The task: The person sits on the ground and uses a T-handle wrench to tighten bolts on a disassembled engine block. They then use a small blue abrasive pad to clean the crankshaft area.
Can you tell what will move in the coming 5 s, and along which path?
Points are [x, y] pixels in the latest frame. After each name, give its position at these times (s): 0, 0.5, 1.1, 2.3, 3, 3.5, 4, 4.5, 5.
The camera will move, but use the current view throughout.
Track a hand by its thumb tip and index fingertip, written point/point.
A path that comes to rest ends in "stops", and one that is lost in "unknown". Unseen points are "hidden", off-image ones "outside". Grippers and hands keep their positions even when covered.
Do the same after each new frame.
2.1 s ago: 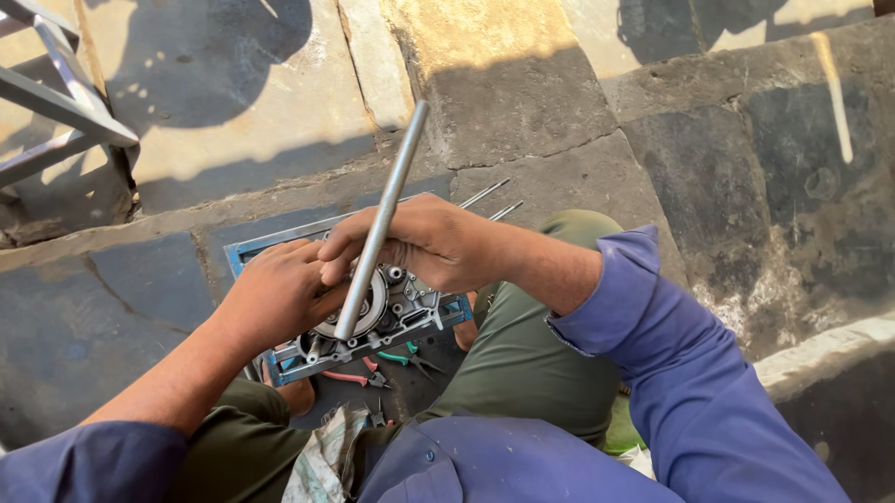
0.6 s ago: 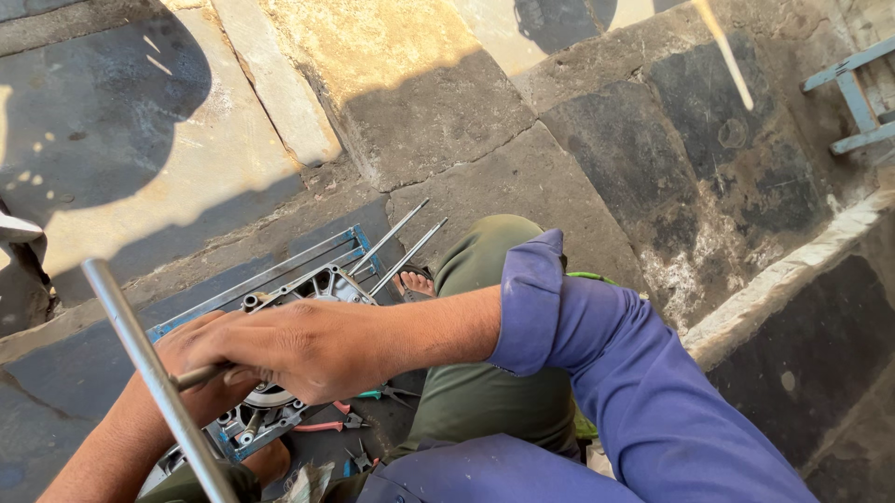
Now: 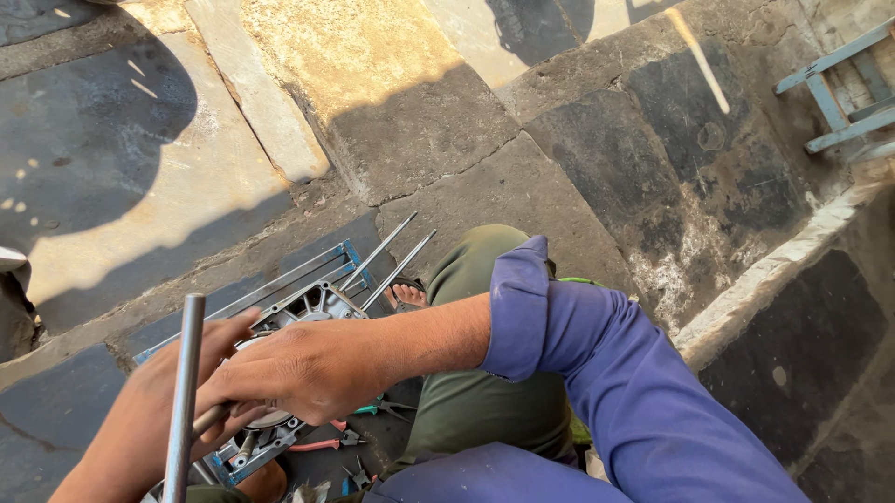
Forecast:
steel T-handle wrench: [196, 419] [201, 407] [198, 390] outside [79, 430] outside [291, 372] [249, 405] outside
round metal clutch assembly: [266, 405] [266, 405] hidden [233, 377] [241, 360] [241, 360] [289, 373] [302, 373] [300, 376]
left hand: [260, 411]/[250, 355] [227, 373]/[193, 325] [245, 457]/[198, 333] [206, 408]/[221, 356] [44, 498]/[46, 421] outside [223, 404]/[210, 364] [251, 419]/[228, 404] [247, 428]/[232, 412]
right hand: [247, 433]/[210, 417] [231, 419]/[202, 407] [219, 419]/[191, 393] outside [151, 434]/[134, 413] [192, 440]/[139, 447] [241, 444]/[199, 423] [211, 436]/[189, 448] outside

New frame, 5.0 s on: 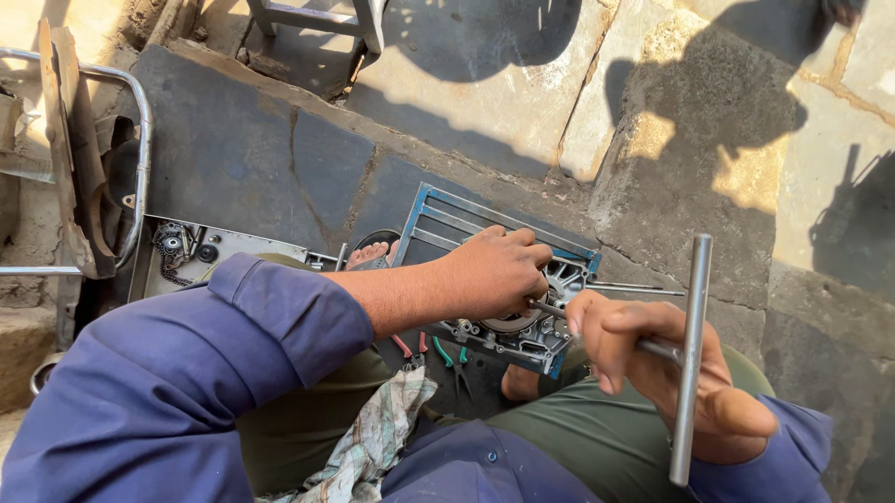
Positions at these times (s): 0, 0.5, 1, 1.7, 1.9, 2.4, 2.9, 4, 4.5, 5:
steel T-handle wrench: [664, 349] [608, 339] [613, 387] [649, 379] [637, 366] [629, 364] [626, 409] [553, 373] [518, 413] [590, 442]
left hand: [522, 315]/[524, 296] [512, 308]/[519, 286] [492, 326]/[499, 310] [494, 356]/[561, 275] [494, 359]/[558, 283] [504, 357]/[564, 302] [491, 356]/[546, 300] [477, 359]/[519, 320] [489, 356]/[533, 314] [487, 373]/[535, 322]
right hand: [768, 412]/[604, 316] [605, 364]/[587, 338] [638, 387]/[599, 386] [714, 371]/[738, 377] [719, 398]/[716, 400] [621, 373]/[623, 372] [623, 381]/[620, 384] [602, 330]/[530, 349] [535, 399]/[576, 337] [566, 402]/[559, 385]

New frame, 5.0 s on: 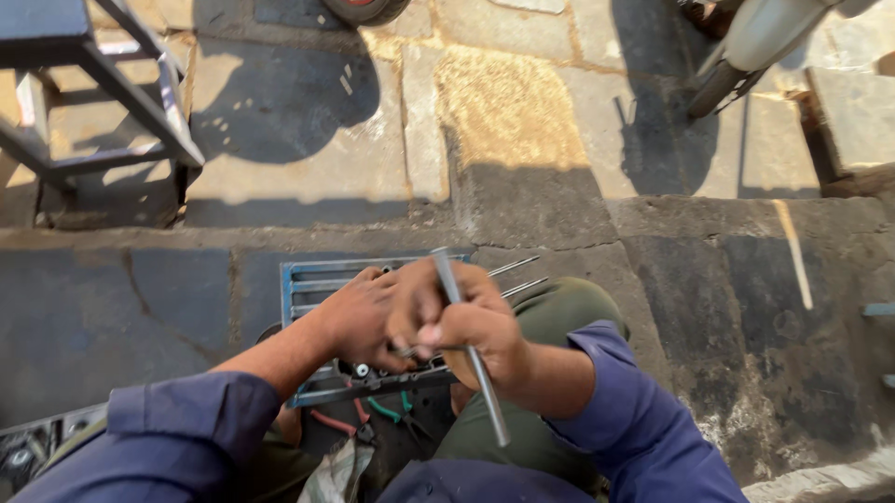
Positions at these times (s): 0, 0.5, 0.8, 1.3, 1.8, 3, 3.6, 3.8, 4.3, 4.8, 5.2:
steel T-handle wrench: [466, 345] [478, 298] [457, 280] [448, 263] [457, 264] [446, 267] [443, 241] [515, 290] [483, 296] [498, 317] [490, 304]
round metal clutch assembly: hidden [403, 310] [396, 307] [403, 308] [394, 309] hidden hidden hidden [497, 258] [484, 286] [473, 292]
left hand: [407, 370]/[429, 305] [404, 351]/[405, 266] [398, 343]/[400, 266] [412, 336]/[411, 268] [399, 343]/[403, 269] [511, 315]/[467, 291] [460, 227]/[482, 222] [494, 264]/[504, 245] [483, 310]/[485, 331] [479, 290]/[495, 311] [545, 306]/[544, 293]
right hand: [432, 323]/[424, 315] [479, 270]/[442, 243] [462, 272]/[432, 259] [477, 221]/[467, 210] [430, 251]/[440, 255] [456, 247]/[426, 239] [446, 285]/[438, 270] [471, 309]/[457, 299] [498, 317]/[504, 300] [435, 370]/[432, 281] [429, 361]/[404, 301]

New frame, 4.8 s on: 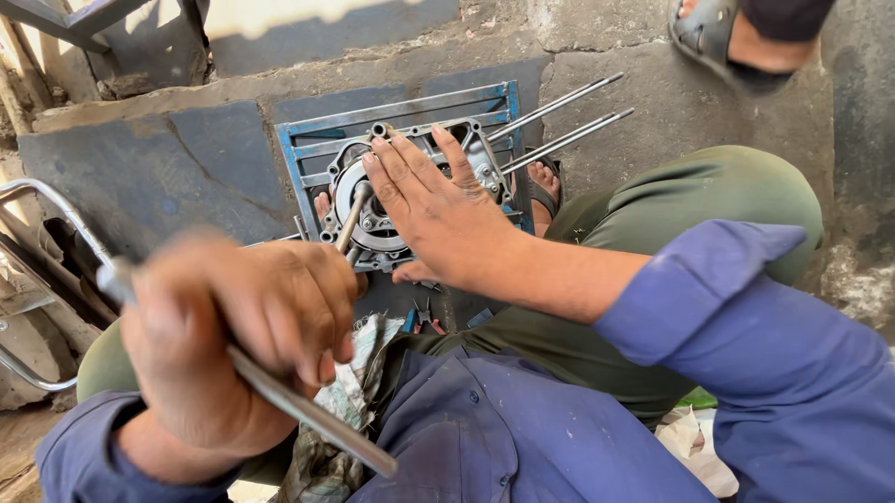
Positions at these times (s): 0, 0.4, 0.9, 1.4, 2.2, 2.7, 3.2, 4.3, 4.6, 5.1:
steel T-handle wrench: [266, 356] [227, 338] [326, 329] [197, 277] [153, 360] [136, 334] [141, 299] [93, 350] [87, 351] [199, 203]
round metal clutch assembly: [375, 205] [357, 217] [337, 230] [318, 242] [255, 243] [208, 244] hidden [116, 247] [126, 244] [112, 266]
left hand: [171, 320]/[288, 326] [355, 353]/[391, 293] [398, 411]/[413, 339] [250, 211]/[210, 227] [217, 331]/[226, 378] [264, 343]/[300, 323] [271, 412]/[245, 339] [231, 438]/[167, 346] [215, 455]/[167, 355] [161, 83]/[45, 18]
right hand: [406, 279]/[375, 157] [393, 269]/[339, 192] [403, 265]/[340, 194] [412, 261]/[333, 193] [375, 231]/[313, 202] [344, 241]/[290, 174] [348, 252]/[285, 213] [354, 256]/[313, 233] [346, 235]/[311, 205] [338, 229]/[289, 191]

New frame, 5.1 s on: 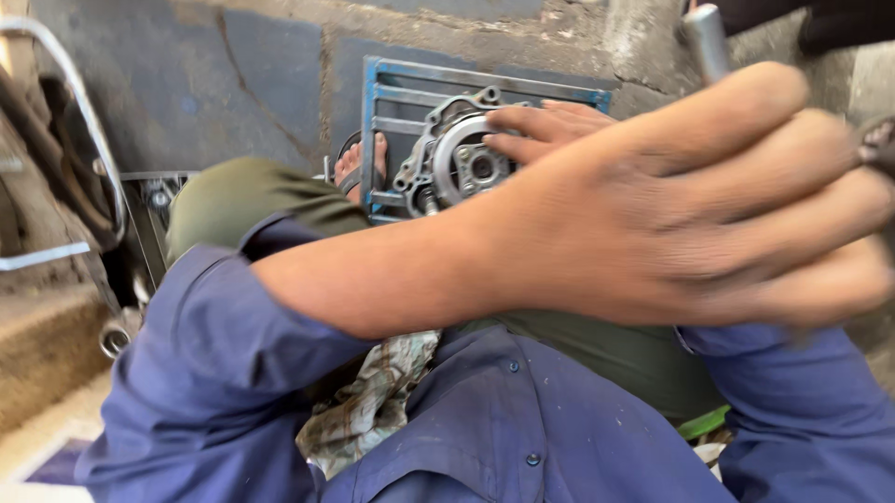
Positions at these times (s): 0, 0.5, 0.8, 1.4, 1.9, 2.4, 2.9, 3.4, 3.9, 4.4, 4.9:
steel T-handle wrench: [734, 140] [661, 221] [548, 362] [545, 339] [542, 321] [519, 270] [538, 285] [549, 280] [524, 297] [519, 317] [549, 270]
round metal clutch assembly: [478, 163] [467, 196] [466, 231] hidden hidden [456, 234] [445, 223] [441, 226] [428, 226] [449, 253] [435, 296]
left hand: [863, 46]/outside [784, 309]/[765, 143] [562, 427]/[608, 363] [631, 231]/[624, 212] [526, 308]/[533, 324] [593, 272]/[601, 265] [625, 353]/[627, 321] [525, 300]/[553, 287] [515, 242]/[532, 291] [551, 288]/[510, 318] [525, 283]/[546, 195]
right hand: [522, 191]/[488, 143] [516, 211]/[483, 165] [510, 248]/[483, 196] [473, 266]/[463, 192] [452, 263]/[451, 177] [439, 273]/[429, 189] [447, 271]/[431, 192] [445, 272]/[431, 189] [444, 279]/[430, 193] [436, 278]/[433, 204] [525, 305]/[520, 251]

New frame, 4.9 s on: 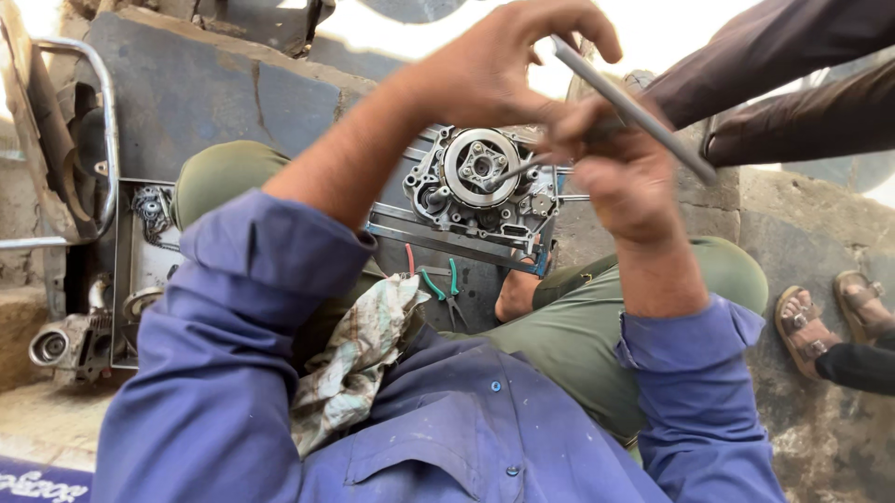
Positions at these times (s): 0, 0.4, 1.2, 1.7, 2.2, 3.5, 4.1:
steel T-handle wrench: [608, 119] [680, 107] [580, 64] [586, 107] [603, 120] [613, 151] [571, 157]
round metal clutch assembly: [481, 166] [499, 172] [500, 176] [487, 185] [489, 187] stops
left hand: [583, 134]/[601, 61] [505, 173]/[534, 137] [518, 187]/[515, 159] [500, 207]/[516, 180] [475, 215]/[514, 164] [468, 221]/[505, 162] [455, 212]/[485, 166]
right hand: [581, 160]/[576, 112] [774, 38]/[696, 111] [575, 85]/[551, 67] [578, 108]/[565, 89] [571, 141]/[555, 114] [580, 157]/[579, 143] [543, 172]/[533, 153]

